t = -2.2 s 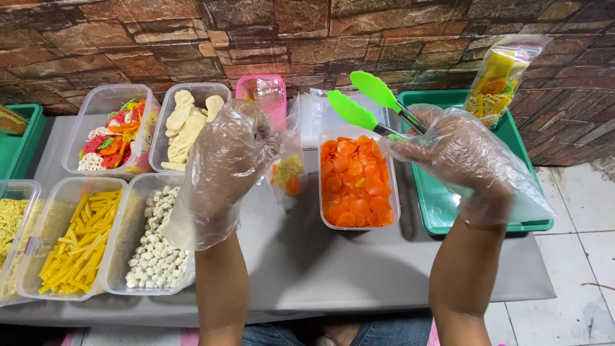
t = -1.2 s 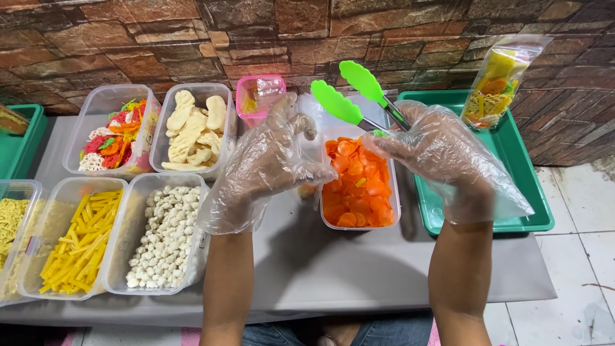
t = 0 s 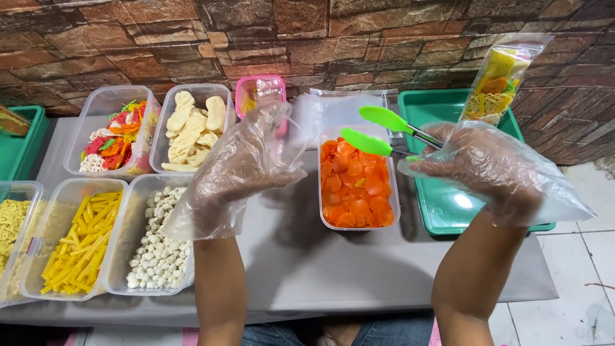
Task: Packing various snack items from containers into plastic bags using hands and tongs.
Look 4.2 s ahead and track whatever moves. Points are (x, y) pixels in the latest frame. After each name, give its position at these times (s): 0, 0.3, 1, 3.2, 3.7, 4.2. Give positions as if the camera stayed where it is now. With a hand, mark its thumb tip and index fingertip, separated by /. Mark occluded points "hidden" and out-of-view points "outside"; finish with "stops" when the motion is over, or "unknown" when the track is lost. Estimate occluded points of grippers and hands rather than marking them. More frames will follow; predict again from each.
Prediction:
green-tipped tongs: (406, 141) (386, 163) (376, 169) (375, 152) (393, 160) (377, 172)
left hand: (265, 162)/(276, 102) (285, 191)/(285, 131) (310, 188)/(306, 139) (300, 150)/(302, 132) (310, 190)/(307, 136) (313, 189)/(302, 134)
right hand: (419, 173)/(424, 140) (465, 215)/(404, 183) (374, 183)/(382, 157) (384, 162)/(381, 153) (401, 186)/(419, 181) (430, 183)/(406, 172)

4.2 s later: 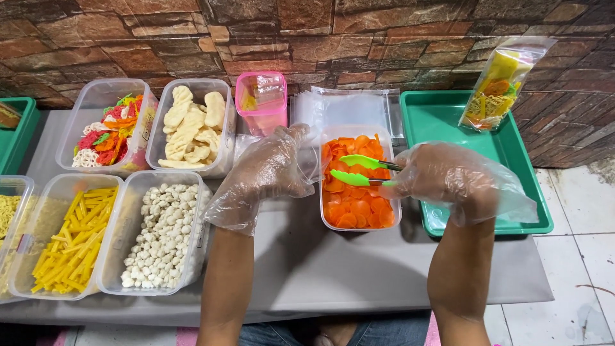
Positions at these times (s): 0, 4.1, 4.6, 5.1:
green-tipped tongs: (380, 174) (386, 164) (402, 161) (371, 177)
left hand: (314, 190)/(303, 134) (328, 177)/(309, 143) (309, 181)/(312, 143) (301, 163)/(304, 132)
right hand: (434, 187)/(409, 175) (427, 168)/(396, 181) (483, 220)/(408, 180) (409, 197)/(400, 185)

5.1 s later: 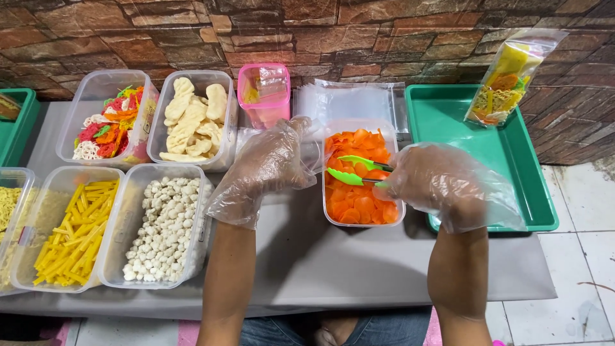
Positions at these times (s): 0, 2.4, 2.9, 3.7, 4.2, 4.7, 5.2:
green-tipped tongs: (375, 174) (360, 168) (396, 152) (408, 137) stops
clear plastic bag with noodles and orange crackers: (283, 151) (278, 154) (297, 150) (299, 133) (299, 130) (298, 135) (300, 138)
left hand: (302, 159)/(306, 127) (315, 184)/(326, 146) (279, 158)/(304, 122) (305, 154)/(285, 71) (299, 143)/(296, 80) (303, 151)/(296, 76) (292, 174)/(307, 91)
right hand: (413, 195)/(403, 183) (381, 162)/(375, 169) (434, 160)/(402, 171) (446, 174)/(422, 155) (460, 195)/(416, 155) (442, 165)/(411, 157) (471, 197)/(421, 155)

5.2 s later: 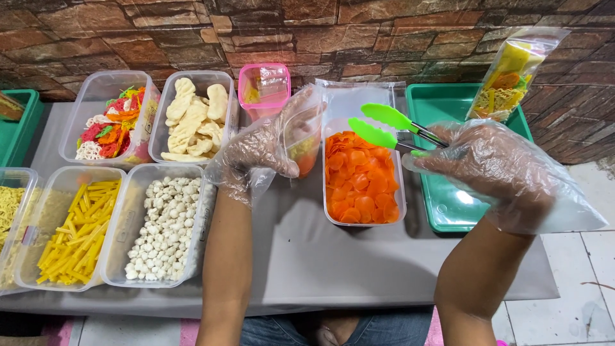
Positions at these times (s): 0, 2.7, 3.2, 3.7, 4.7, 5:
green-tipped tongs: (408, 137) (407, 153) (376, 157) (403, 156) (379, 173) (386, 165)
clear plastic bag with noodles and orange crackers: (302, 136) (298, 152) stops
left hand: (294, 173)/(309, 90) (311, 190)/(310, 133) (311, 196)/(320, 135) (310, 187)/(311, 117) stops
right hand: (474, 196)/(423, 153) (447, 144)/(423, 155) (424, 166)/(395, 168) (482, 203)/(410, 173) (408, 171)/(397, 182) (411, 148)/(408, 160)

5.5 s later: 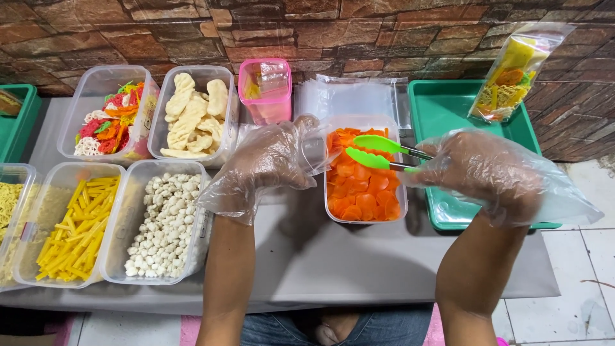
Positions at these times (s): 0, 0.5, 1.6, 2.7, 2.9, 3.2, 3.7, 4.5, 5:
green-tipped tongs: (400, 159) (378, 167) (396, 154) (403, 152) (407, 150) (373, 154) (402, 155) (375, 170) (383, 164)
left hand: (312, 188)/(312, 120) (312, 184)/(306, 139) (310, 191)/(311, 122) (309, 193)/(306, 165) (310, 193)/(300, 175) (310, 192)/(314, 145) (309, 191)/(308, 153) (309, 186)/(300, 151) (309, 191)/(307, 130)
right hand: (482, 218)/(402, 172) (376, 174)/(365, 169) (471, 194)/(417, 168) (497, 201)/(416, 164) (468, 178)/(423, 165) (399, 173)/(394, 145) (455, 176)/(390, 173) (387, 183)/(399, 175) (448, 209)/(395, 169)

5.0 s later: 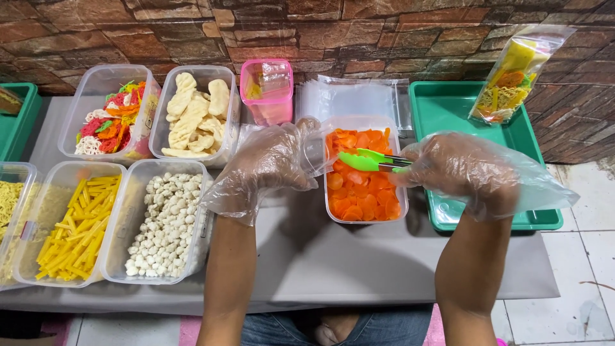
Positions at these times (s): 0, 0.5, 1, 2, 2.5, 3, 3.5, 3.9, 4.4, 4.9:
green-tipped tongs: (385, 163) (405, 151) (395, 159) (378, 162) (412, 132) (407, 128) (409, 129) (413, 128) stops
clear plastic bag with noodles and orange crackers: (292, 149) (293, 149) (295, 151) (291, 152) (302, 136) (304, 137) (303, 136) (302, 134) (306, 128) (304, 120)
left hand: (311, 191)/(308, 129) (313, 190)/(314, 129) (312, 188)/(314, 142) (332, 177)/(333, 129) (315, 166)/(306, 82) (314, 150)/(305, 76) (303, 145)/(302, 80) (302, 129)/(298, 92) (299, 117)/(295, 95) (300, 108)/(295, 91)
right hand: (450, 208)/(397, 169) (472, 188)/(420, 166) (436, 177)/(409, 167) (389, 182)/(389, 147) (499, 193)/(440, 145) (456, 137)/(422, 140) (436, 120)/(412, 155) (443, 158)/(435, 138) (486, 184)/(422, 143) (461, 173)/(433, 147)

